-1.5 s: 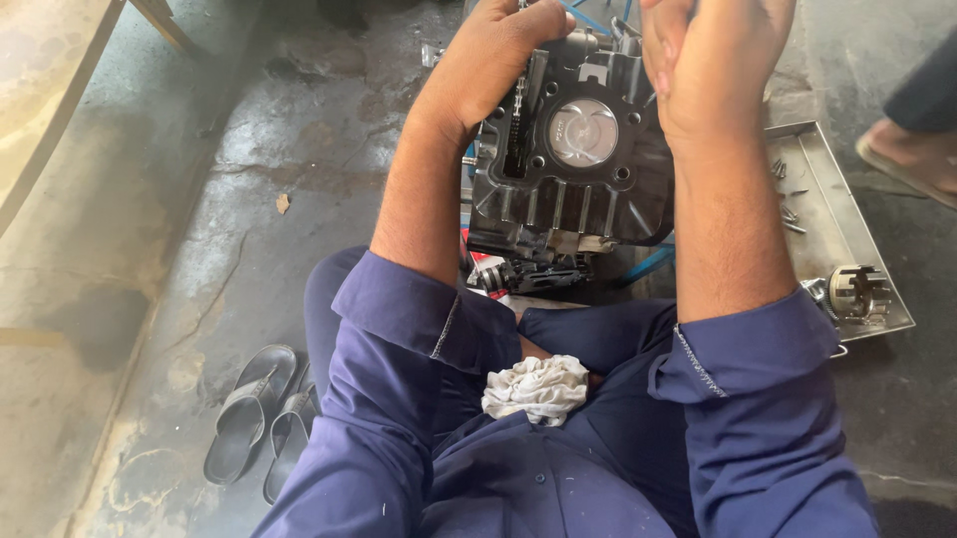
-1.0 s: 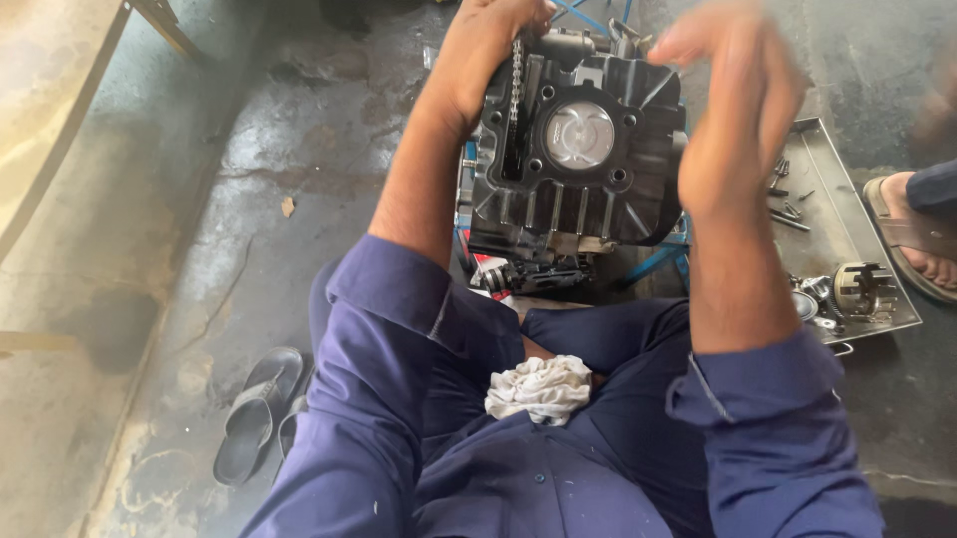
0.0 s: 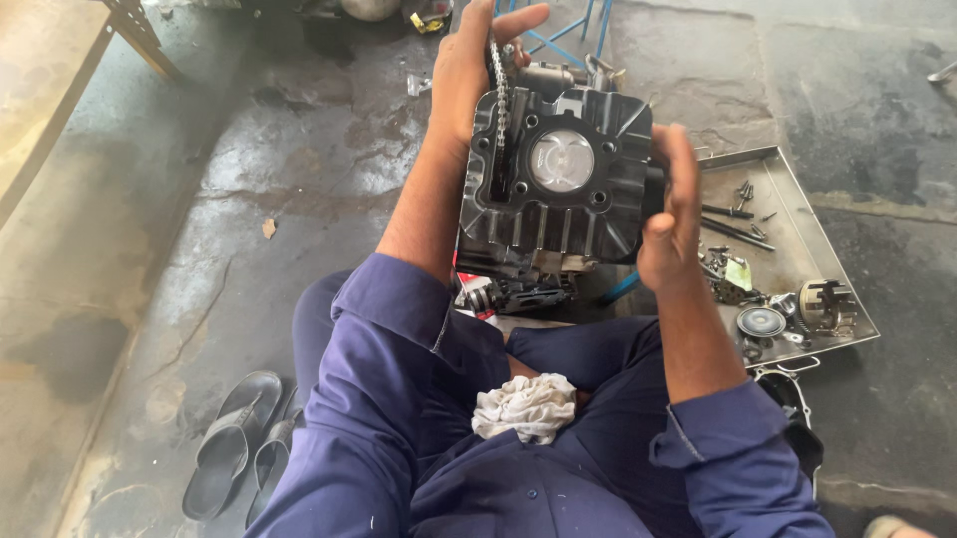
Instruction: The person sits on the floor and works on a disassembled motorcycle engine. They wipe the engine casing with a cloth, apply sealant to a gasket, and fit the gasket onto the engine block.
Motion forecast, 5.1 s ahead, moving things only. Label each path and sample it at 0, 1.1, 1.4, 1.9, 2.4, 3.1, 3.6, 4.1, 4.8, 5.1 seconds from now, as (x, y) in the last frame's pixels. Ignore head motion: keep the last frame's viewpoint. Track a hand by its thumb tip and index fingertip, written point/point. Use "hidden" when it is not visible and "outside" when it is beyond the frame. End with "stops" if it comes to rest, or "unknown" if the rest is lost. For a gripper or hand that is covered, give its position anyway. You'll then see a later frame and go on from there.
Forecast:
metal timing chain: (501, 97) (518, 90) (516, 91) (507, 96) (503, 99) (487, 121) stops
left hand: (535, 52)/outside outside/(553, 13) (502, 1)/(550, 19) (512, 29)/(537, 24) outside/(536, 40) (494, 160)/(500, 114) (480, 176)/(477, 96) (518, 254)/(465, 189) (499, 242)/(466, 209) (506, 241)/(476, 211)
right hand: (668, 221)/(675, 129) (503, 242)/(532, 177) (560, 257)/(587, 177) (606, 232)/(618, 162) (618, 171)/(594, 123) (628, 170)/(605, 125) (624, 168)/(606, 128) (609, 260)/(631, 190) (542, 286)/(547, 219) (579, 306)/(588, 227)

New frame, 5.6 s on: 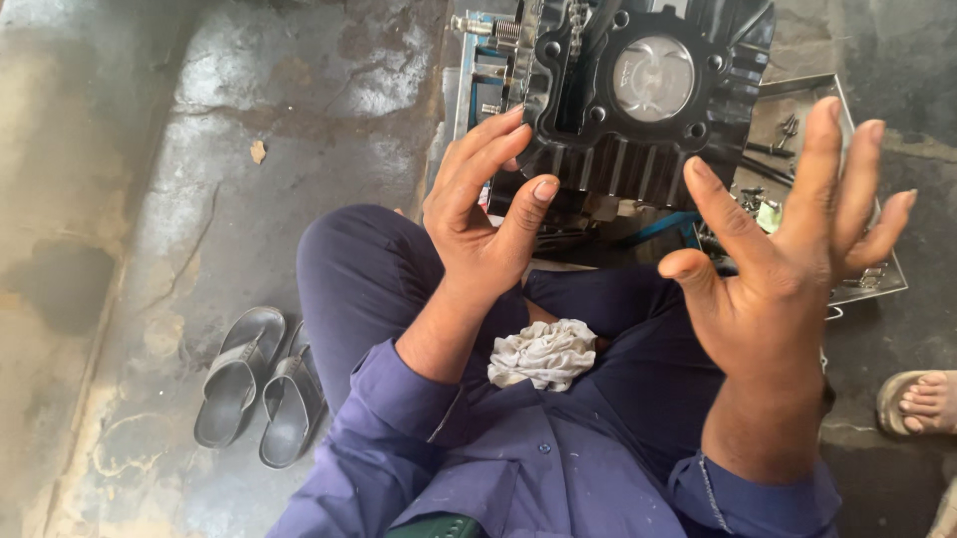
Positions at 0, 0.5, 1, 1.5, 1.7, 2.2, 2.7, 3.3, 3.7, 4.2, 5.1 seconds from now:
white cloth rag: (543, 353) (519, 355) (600, 263) (601, 204) (667, 232) (711, 352) (598, 336) (575, 302) (575, 305) (577, 303) (641, 314)
left hand: (552, 179)/(522, 132) (554, 185)/(518, 136) (541, 183)/(514, 131) (540, 176)/(514, 138) (543, 175)/(516, 135) (681, 433)/(695, 388) (594, 341)/(607, 311) (567, 276)/(582, 262) (562, 275)/(578, 253) (565, 274)/(578, 255) (659, 319)/(661, 276)
right hand: (662, 257)/(682, 172) (518, 375)/(518, 331) (610, 304)/(603, 290) (620, 253)/(588, 209) (726, 280)/(690, 220) (765, 371)/(710, 340) (634, 322)/(683, 321) (655, 261)/(680, 232) (639, 226)/(680, 194) (653, 242)/(684, 237) (653, 306)/(639, 297)

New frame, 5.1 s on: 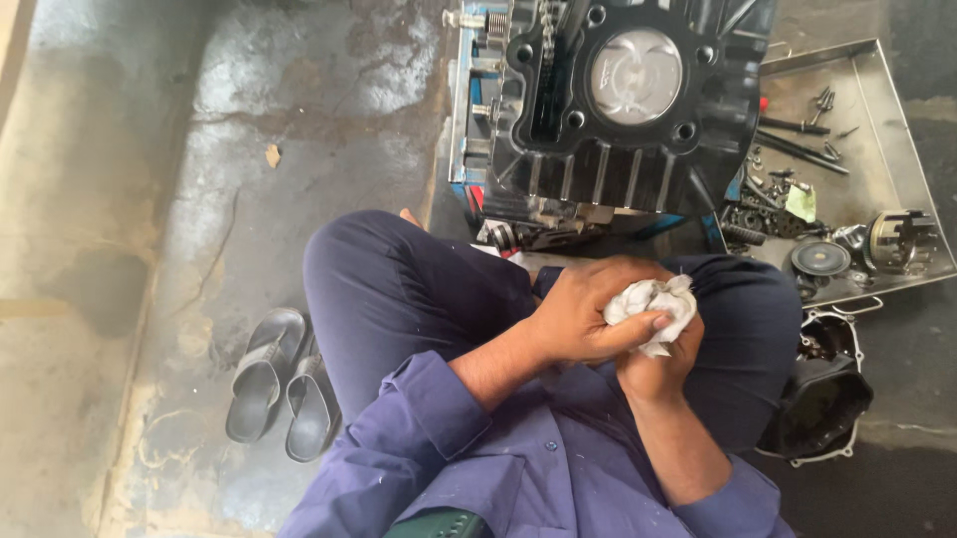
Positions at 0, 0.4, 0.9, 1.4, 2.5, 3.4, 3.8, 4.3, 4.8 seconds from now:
white cloth rag: (652, 312) (634, 288) (629, 282) (610, 286) (609, 288) (605, 276) (596, 252) (580, 274) hidden
left hand: (665, 322)/(668, 275) (645, 278)/(643, 255) (641, 272)/(634, 247) (594, 229)/(551, 247) (584, 223)/(557, 257) (600, 295)/(627, 261) (589, 259)/(587, 231) (612, 288)/(600, 269) (599, 273)/(584, 267)
right hand: (665, 303)/(651, 294) (645, 278)/(631, 263) (640, 268)/(621, 258) (650, 276)/(620, 269) (639, 274)/(608, 272) (630, 260)/(611, 252) (580, 292)/(594, 245) (584, 284)/(595, 255) (558, 286)/(552, 276)

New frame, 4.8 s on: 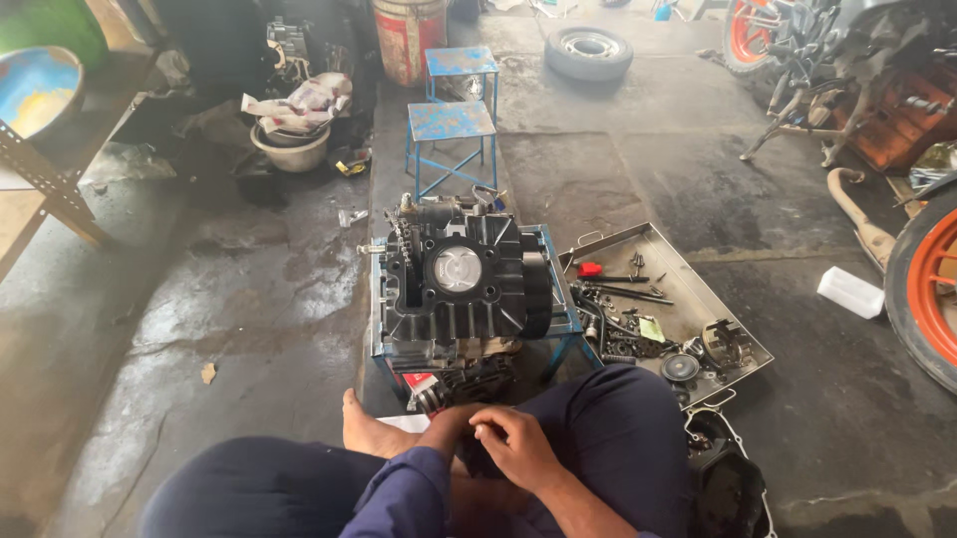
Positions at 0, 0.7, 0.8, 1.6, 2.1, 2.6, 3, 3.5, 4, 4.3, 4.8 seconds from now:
white cloth rag: hidden hidden hidden (430, 532) (481, 533) (481, 508) (495, 438) (475, 442) (472, 426) (481, 444) (466, 450)
left hand: (515, 414)/(505, 415) (503, 434)/(497, 429) (499, 443)/(494, 438) outside (493, 537)/(504, 506) (498, 514)/(499, 501) (507, 459)/(494, 418) (479, 452)/(470, 412) (482, 445)/(466, 403) (491, 463)/(482, 412) (477, 450)/(466, 411)
right hand: (476, 428)/(470, 421) (480, 443)/(477, 436) (473, 432)/(468, 424) (480, 447)/(474, 437) (479, 459)/(472, 450) (476, 462)/(470, 455) (499, 408)/(479, 405) (481, 433)/(465, 435) (486, 421)/(477, 418) (482, 429)/(468, 439) (507, 438)/(498, 420)

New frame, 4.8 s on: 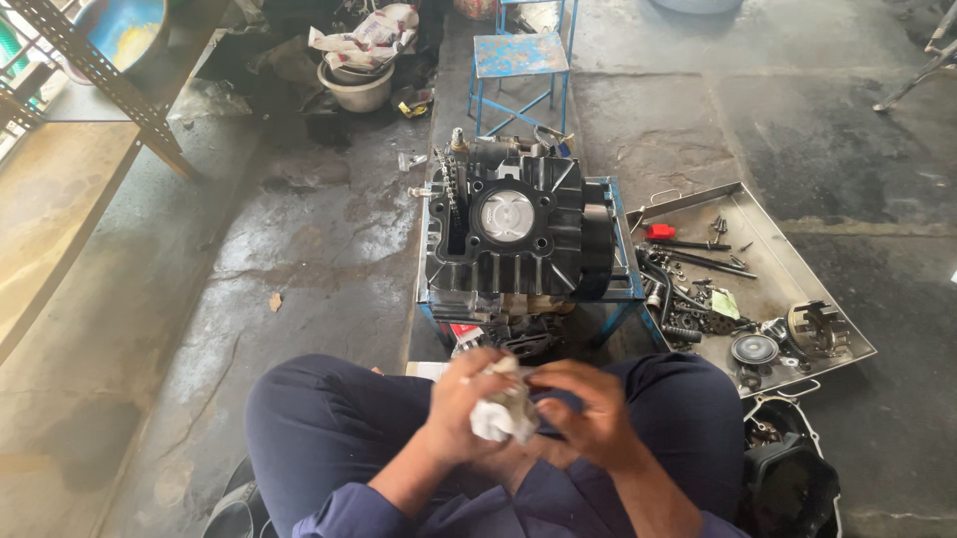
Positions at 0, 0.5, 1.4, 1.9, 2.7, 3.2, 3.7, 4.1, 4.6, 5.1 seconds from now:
white cloth rag: (502, 407) (401, 275) (457, 354) (513, 356) (498, 352) (502, 363) (503, 365) (497, 361) stops
left hand: (515, 408)/(506, 368) (416, 270)/(384, 236) (445, 324)/(445, 316) (509, 354)/(505, 344) (487, 338)/(500, 346) (520, 356)/(530, 359) (519, 354)/(524, 360) (497, 341)/(502, 335) stops
right hand: (547, 401)/(539, 381) (580, 254)/(582, 193) (510, 389)/(512, 354) (544, 366)/(536, 346) (521, 373)/(534, 332) (511, 373)/(512, 353) (518, 366)/(514, 360) (538, 355)/(534, 348) (530, 363)/(522, 354) (529, 363)/(521, 357)

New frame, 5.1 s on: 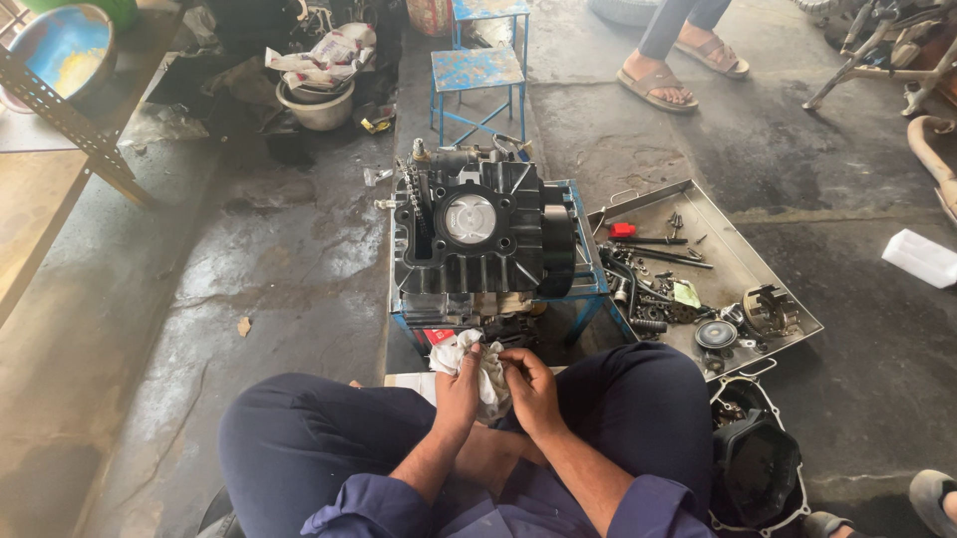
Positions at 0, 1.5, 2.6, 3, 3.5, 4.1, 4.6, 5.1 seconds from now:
white cloth rag: (473, 369) (614, 253) (528, 400) (518, 410) (511, 496) stops
left hand: (474, 348)/(480, 346) (518, 377)/(529, 370) (506, 365)/(517, 371) (520, 385)/(519, 380) (544, 481)/(537, 482) stops
right hand: (506, 366)/(498, 360) (619, 281)/(628, 245) (525, 403)/(515, 383) (531, 376)/(519, 361) (622, 306)/(610, 342) (629, 295)/(610, 331) stops

